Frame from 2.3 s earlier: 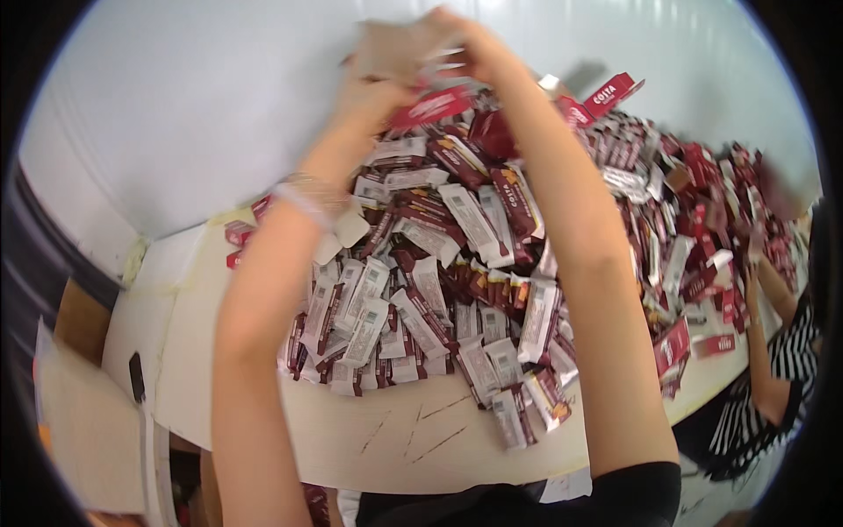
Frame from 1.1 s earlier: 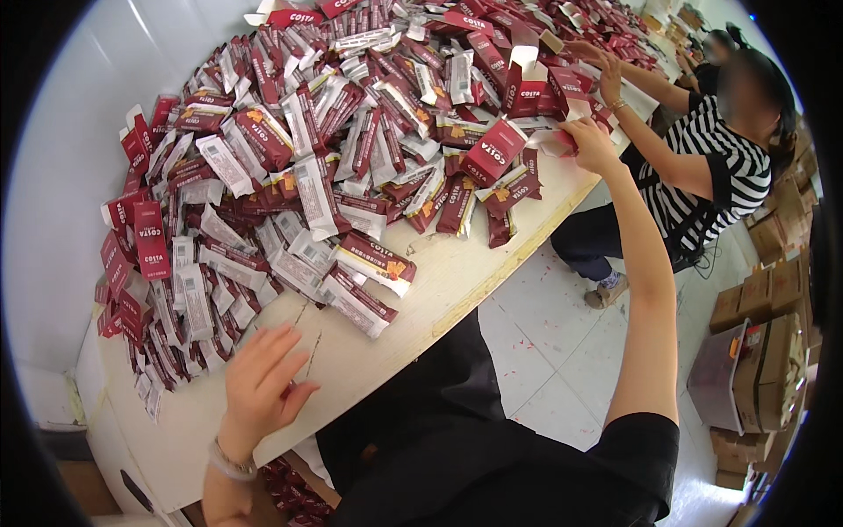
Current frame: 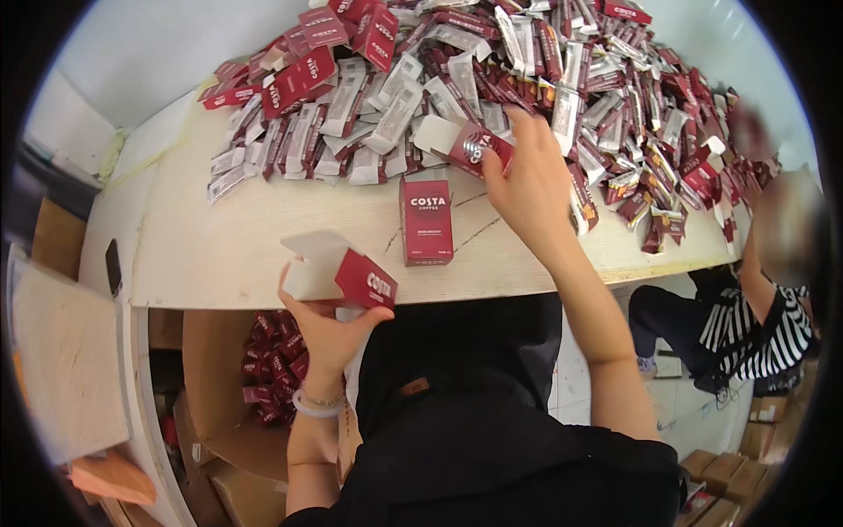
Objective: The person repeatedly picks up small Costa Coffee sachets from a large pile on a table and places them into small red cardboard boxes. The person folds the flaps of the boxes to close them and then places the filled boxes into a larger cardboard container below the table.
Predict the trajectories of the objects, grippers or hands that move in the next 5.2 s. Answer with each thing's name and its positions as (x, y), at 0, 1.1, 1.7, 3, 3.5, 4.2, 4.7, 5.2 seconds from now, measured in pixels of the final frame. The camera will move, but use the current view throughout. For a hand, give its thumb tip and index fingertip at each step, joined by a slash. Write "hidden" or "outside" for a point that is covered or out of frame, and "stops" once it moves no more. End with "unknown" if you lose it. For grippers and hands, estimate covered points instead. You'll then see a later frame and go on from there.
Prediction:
red Costa box: (345, 279) (509, 242) (515, 249) (515, 269) (499, 273) hidden hidden hidden
red Costa box: (474, 149) (485, 169) (485, 169) (485, 169) (485, 169) (368, 244) (451, 278) (502, 243)
bunch of coffee sachets: hidden (620, 205) (538, 229) hidden hidden hidden hidden hidden
bunch of coffee sachets: hidden (532, 159) (532, 159) (532, 159) (532, 159) (509, 152) (526, 137) (572, 192)
left hand: (380, 298)/(295, 252) (497, 283)/(485, 236) (501, 288)/(491, 251) (501, 295)/(481, 260) (482, 303)/(472, 265) (383, 277)/(281, 234) (436, 304)/(447, 272) (477, 270)/(486, 230)
right hand: (481, 155)/(514, 105) (657, 212)/(629, 145) (530, 261)/(536, 207) (511, 307)/(511, 271) (502, 367)/(475, 289) (488, 183)/(507, 142) (520, 158)/(527, 103) (619, 194)/(646, 129)

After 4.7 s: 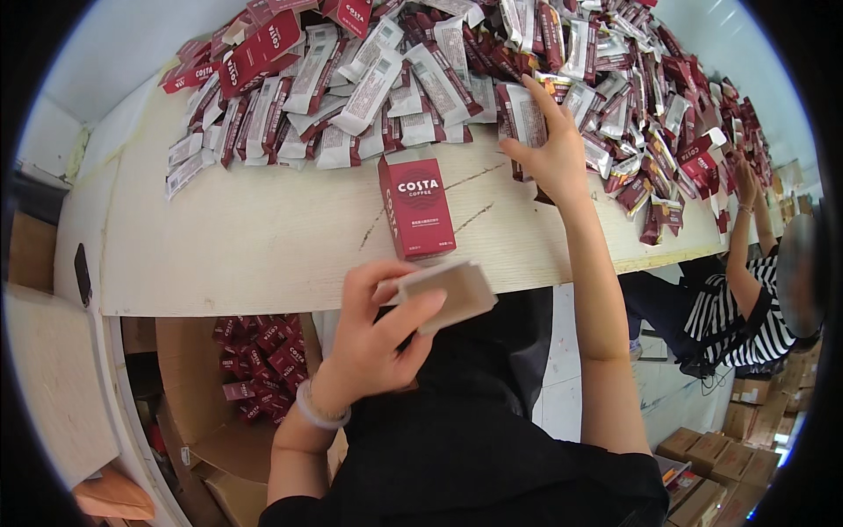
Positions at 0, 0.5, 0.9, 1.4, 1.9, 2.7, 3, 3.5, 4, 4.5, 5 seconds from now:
red Costa box: (445, 295) (502, 248) (507, 252) (509, 250) (509, 267) (408, 317) hidden hidden hidden hidden hidden
red Costa box: (418, 206) (418, 206) (418, 206) (418, 206) (418, 206) (418, 206) (418, 206) (440, 247) (458, 241) (465, 249) (461, 262)
bunch of coffee sachets: (524, 121) (599, 201) (578, 194) (499, 250) hidden hidden hidden hidden hidden hidden hidden
bunch of coffee sachets: hidden hidden hidden (571, 133) (571, 133) (571, 133) (568, 128) (555, 175) (523, 202) (476, 245) hidden
left hand: (424, 316)/(440, 288) (471, 276)/(485, 234) (483, 283)/(480, 232) (477, 285)/(483, 252) (476, 286)/(462, 251) (379, 344)/(386, 325) (316, 273)/(294, 243) (443, 265)/(424, 197) (455, 277)/(432, 231) (460, 282)/(451, 257) (453, 281)/(416, 249)
right hand: (514, 143)/(525, 83) (662, 214)/(689, 136) (501, 246)/(599, 156) (506, 298)/(516, 260) (515, 319)/(488, 259) (543, 270)/(531, 203) (553, 126)/(598, 98) (537, 180)/(563, 128) (543, 209)/(581, 119) (477, 274)/(471, 255) (467, 301)/(450, 249)

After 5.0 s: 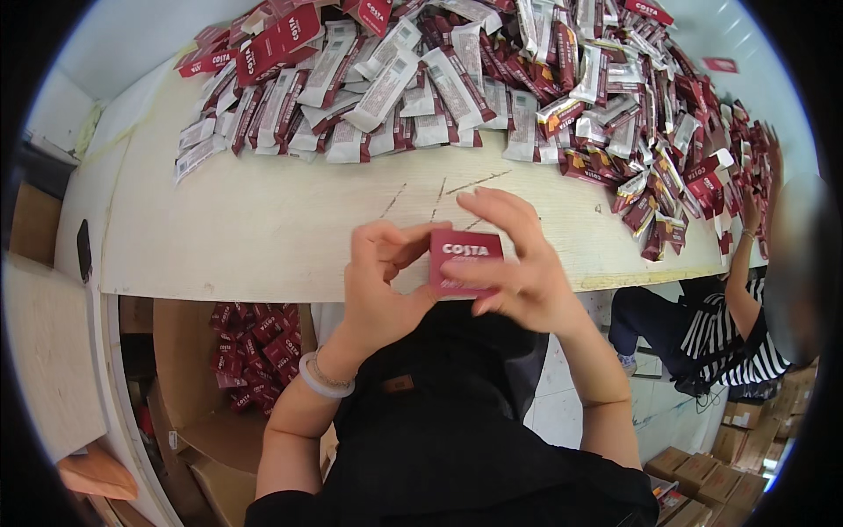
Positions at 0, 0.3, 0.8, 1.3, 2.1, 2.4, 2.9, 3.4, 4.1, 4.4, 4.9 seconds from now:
red Costa box: (465, 261) (466, 268) (447, 266) (439, 258) hidden hidden hidden hidden hidden hidden hidden
red Costa box: (279, 41) (279, 41) (279, 41) (279, 41) (206, 221) (297, 236) (352, 215) (352, 216) (365, 218) (355, 220) (386, 216)
bunch of coffee sachets: hidden hidden hidden hidden hidden (395, 75) (428, 70) (351, 205) (365, 217) (356, 217) hidden
bunch of coffee sachets: hidden hidden hidden hidden hidden hidden hidden (428, 69) (466, 65) (464, 53) (382, 172)
left hand: (455, 281)/(420, 247) (453, 290)/(408, 269) (453, 289)/(407, 266) (435, 289)/(419, 264) (246, 283)/(195, 269) (319, 266)/(276, 227) (363, 235)/(298, 185) (392, 243)/(309, 195) (366, 265)/(294, 217) (367, 261)/(292, 213) (379, 259)/(348, 215)
right hand: (468, 301)/(454, 249) (472, 296)/(468, 264) (486, 280)/(469, 264) (463, 318)/(444, 277) (283, 165)/(259, 147) (410, 103)/(373, 81) (436, 78)/(460, 3) (410, 104)/(406, 50) (460, 74)/(490, 51) (454, 62)/(469, 32) (417, 163)/(387, 111)

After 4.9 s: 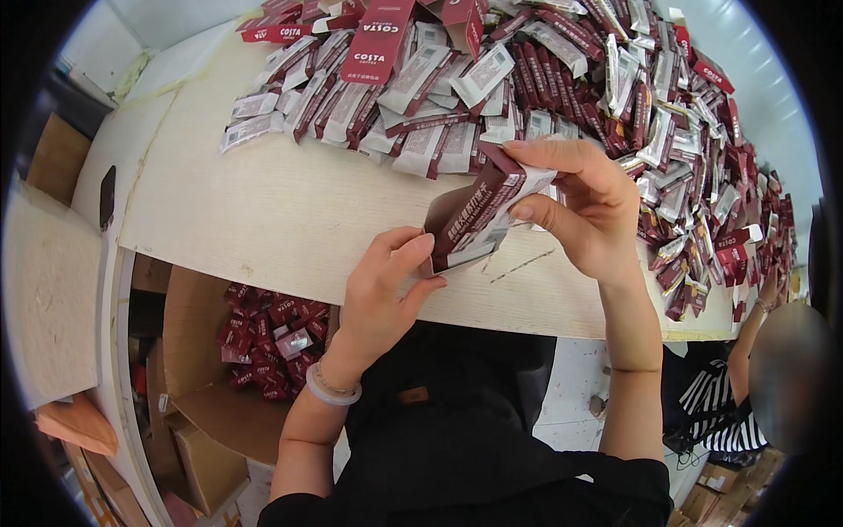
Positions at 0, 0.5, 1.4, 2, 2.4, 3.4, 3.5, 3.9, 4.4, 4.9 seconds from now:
red Costa box: (454, 240) (457, 238) (464, 271) (431, 278) hidden hidden hidden hidden hidden hidden
red Costa box: (378, 38) (378, 38) (378, 38) (378, 38) (378, 38) (456, 239) (463, 236) (465, 239) (464, 232) (471, 257)
bunch of coffee sachets: (485, 208) (452, 238) hidden hidden hidden hidden hidden hidden hidden hidden
bunch of coffee sachets: hidden hidden (544, 188) (544, 188) (547, 175) (566, 147) (613, 175) (512, 224) (459, 229) hidden
left hand: (437, 279)/(423, 234) (444, 280)/(429, 236) (451, 297)/(409, 256) (410, 305)/(387, 275) (264, 336)/(252, 308) (433, 204)/(434, 174) (439, 202)/(438, 173) (445, 207)/(451, 171) (459, 285)/(423, 240) (464, 291)/(465, 257)
right hand: (515, 206)/(508, 153) (464, 277)/(459, 221) (469, 305)/(456, 270) (425, 376)/(392, 305) (524, 199)/(551, 140) (560, 152)/(561, 101) (602, 150)/(619, 104) (486, 184)/(515, 160) (458, 274)/(462, 235) (489, 292)/(485, 264)

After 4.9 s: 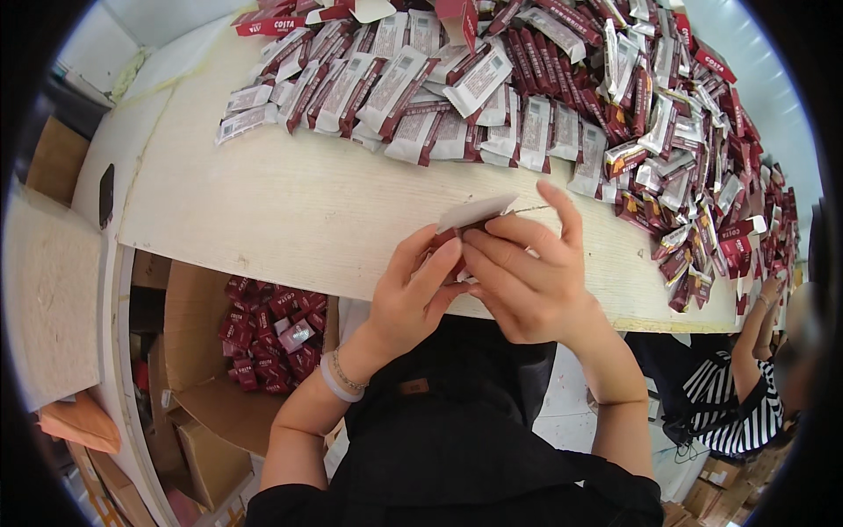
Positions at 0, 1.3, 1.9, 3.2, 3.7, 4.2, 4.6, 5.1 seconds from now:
red Costa box: (468, 244) (452, 257) hidden hidden hidden hidden hidden hidden
red Costa box: (457, 18) (457, 18) (370, 243) (439, 209) (456, 223) (450, 233) (453, 235) hidden
left hand: (462, 280)/(462, 244) (446, 289)/(425, 237) (332, 268)/(321, 231) (430, 243)/(401, 183) (428, 252)/(419, 205) (434, 257)/(400, 218) (437, 255)/(401, 209) (254, 352)/(231, 324)
right hand: (487, 280)/(482, 251) (459, 357)/(429, 284) (452, 186)/(358, 148) (441, 232)/(439, 194) (448, 253)/(410, 188) (455, 253)/(434, 219) (453, 296)/(432, 238) outside

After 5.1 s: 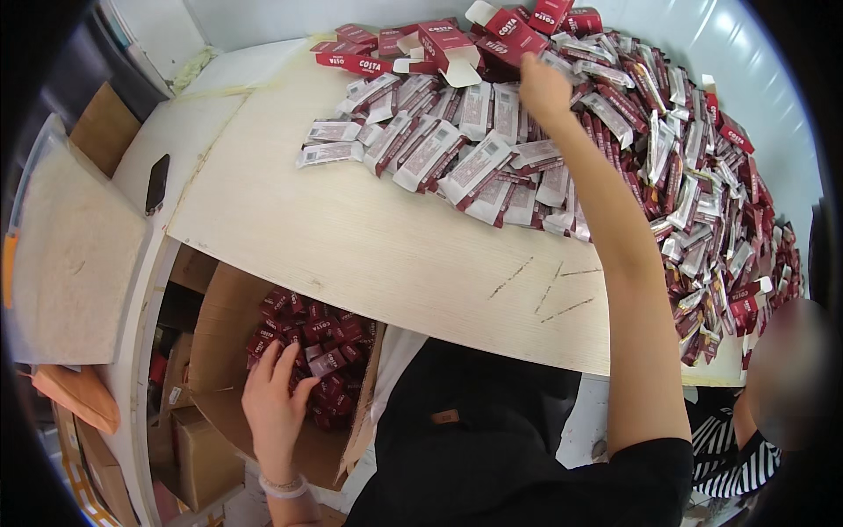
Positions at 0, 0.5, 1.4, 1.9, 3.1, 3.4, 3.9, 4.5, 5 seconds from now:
red Costa box: (511, 40) (443, 348) (474, 259) (488, 260) (496, 283) (494, 284) hidden hidden hidden
red Costa box: (448, 47) (448, 47) (448, 47) (448, 47) (448, 47) (448, 47) (448, 47) (433, 68) (531, 250)
bunch of coffee sachets: hidden hidden (597, 157) (497, 245) hidden hidden hidden hidden hidden
bunch of coffee sachets: hidden hidden hidden hidden hidden hidden hidden (479, 119) (619, 141)
left hand: (307, 376)/(290, 347) (424, 376)/(443, 271) (470, 299)/(457, 263) (489, 295)/(474, 270) (481, 308)/(457, 271) (483, 306)/(461, 265) (277, 381)/(272, 357) (432, 66)/(448, 65) (498, 295)/(493, 247)
right hand: (522, 72)/(524, 59) (499, 255)/(479, 235) (581, 132)/(590, 94) (488, 292)/(497, 243) (515, 296)/(497, 279) (504, 341)/(484, 289) (496, 144)/(449, 103) (523, 142)/(476, 130) (634, 137)/(601, 94)

